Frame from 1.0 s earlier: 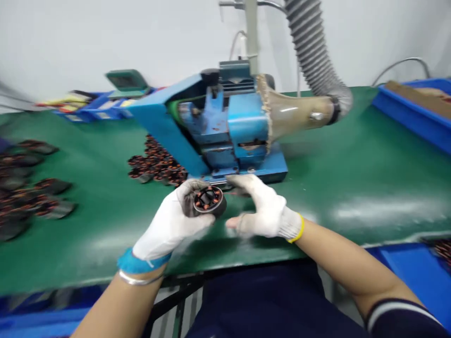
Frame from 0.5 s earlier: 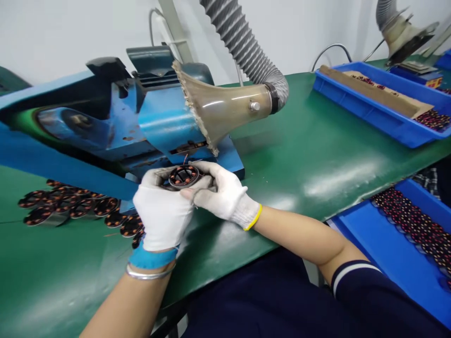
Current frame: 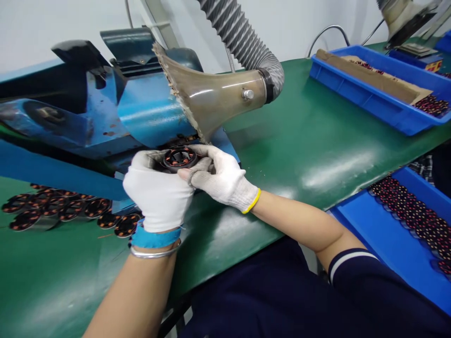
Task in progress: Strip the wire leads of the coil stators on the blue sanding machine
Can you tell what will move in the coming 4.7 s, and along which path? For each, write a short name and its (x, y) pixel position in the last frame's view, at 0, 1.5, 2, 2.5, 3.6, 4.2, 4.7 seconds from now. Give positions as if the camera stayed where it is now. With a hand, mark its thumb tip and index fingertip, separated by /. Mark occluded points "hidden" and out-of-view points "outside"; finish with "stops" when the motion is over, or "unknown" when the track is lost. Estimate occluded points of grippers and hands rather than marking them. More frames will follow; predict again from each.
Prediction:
copper-wound coil stator: (180, 160) (180, 179) (186, 180) (180, 163) (178, 157) (182, 176) (176, 170)
left hand: (202, 151)/(174, 156) (203, 182)/(172, 160) (211, 174)/(173, 171) (202, 167)/(177, 152) (195, 160)/(179, 149) (205, 172)/(179, 160) (201, 176)/(167, 163)

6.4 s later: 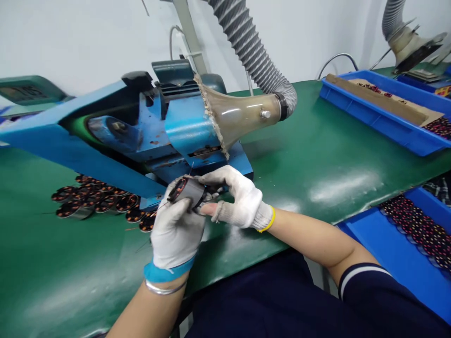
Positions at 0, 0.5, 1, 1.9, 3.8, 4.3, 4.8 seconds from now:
copper-wound coil stator: (187, 192) outside outside hidden hidden hidden hidden
copper-wound coil stator: (147, 223) (147, 223) (147, 223) (191, 206) (205, 181) (199, 179) (203, 166)
left hand: (186, 190)/(186, 181) (47, 248)/(14, 264) (99, 238)/(100, 239) (213, 207)/(197, 194) (223, 176)/(190, 174) (218, 184)/(186, 168) (211, 168)/(195, 159)
right hand: (194, 224)/(197, 185) (204, 204)/(202, 193) (202, 205)/(200, 193) (193, 193)/(204, 190) (215, 159)/(217, 168) (200, 166)/(215, 161) (183, 177)/(203, 162)

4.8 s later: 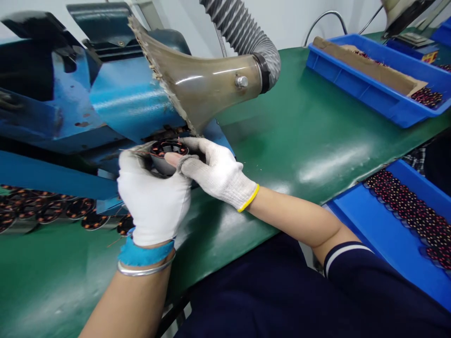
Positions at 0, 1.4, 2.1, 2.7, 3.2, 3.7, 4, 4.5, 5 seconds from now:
copper-wound coil stator: (169, 154) (171, 166) (165, 149) (159, 147) (151, 155) (154, 151) (133, 192) outside hidden
left hand: (182, 156)/(161, 146) (197, 173)/(164, 155) (183, 151)/(165, 141) (182, 152)/(168, 145) (176, 158)/(158, 150) (179, 155)/(152, 155) (193, 194)/(154, 183) unknown
right hand: (140, 169)/(170, 149) (161, 144)/(188, 147) (138, 165)/(159, 139) (127, 157)/(163, 140) (127, 164)/(154, 146) (145, 169)/(159, 146) (176, 224)/(160, 177) (170, 215)/(154, 183) (175, 209)/(160, 194)

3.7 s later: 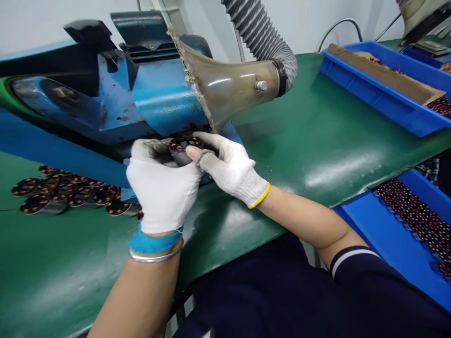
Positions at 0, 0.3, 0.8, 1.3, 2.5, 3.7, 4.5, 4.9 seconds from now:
copper-wound coil stator: (186, 147) (180, 182) (7, 240) outside hidden hidden hidden hidden
copper-wound coil stator: (118, 207) (118, 207) (118, 207) (118, 207) (195, 187) (194, 148) (184, 177) (177, 174)
left hand: (197, 153)/(174, 152) (209, 190)/(174, 177) unknown
right hand: (170, 163)/(180, 143) (192, 216)/(181, 172) (189, 208)/(179, 177) (192, 202)/(181, 187) (188, 142)/(211, 145) (166, 167)/(186, 145) (188, 198)/(185, 165) (194, 139)/(223, 152)

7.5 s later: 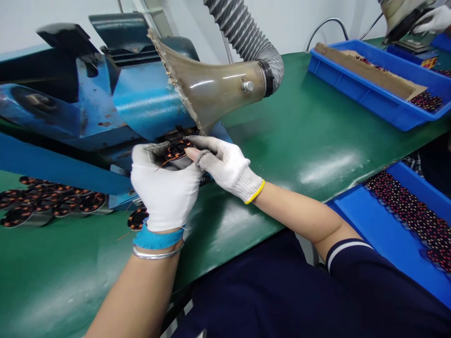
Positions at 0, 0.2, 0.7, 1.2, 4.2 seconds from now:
copper-wound coil stator: (179, 151) (174, 149) (172, 150) (187, 179) hidden
copper-wound coil stator: (20, 218) (20, 218) (20, 218) (20, 218) (51, 207)
left hand: (194, 150)/(170, 149) (191, 148)/(168, 149) (192, 152)/(160, 154) (213, 173)/(176, 172) (63, 197)/(47, 203)
right hand: (158, 162)/(178, 147) (155, 158)/(177, 146) (161, 161)/(175, 149) (173, 151)/(202, 153) (187, 195)/(178, 187)

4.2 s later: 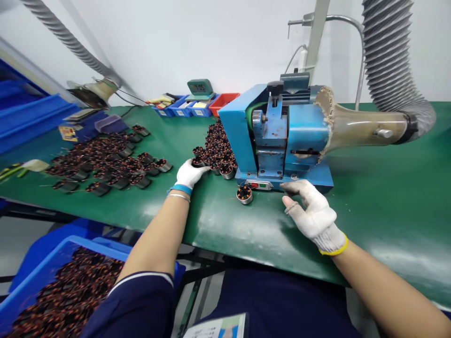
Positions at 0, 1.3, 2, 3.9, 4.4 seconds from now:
copper-wound coil stator: (199, 162) (308, 166) (302, 173) (303, 165) (306, 165)
left hand: (207, 160)/(199, 160) (313, 180)/(297, 161) (298, 188)/(294, 164) unknown
right hand: (281, 198)/(278, 189) (276, 167)/(291, 159) (276, 180)/(290, 158) (277, 171)/(285, 159) (284, 165)/(290, 157)

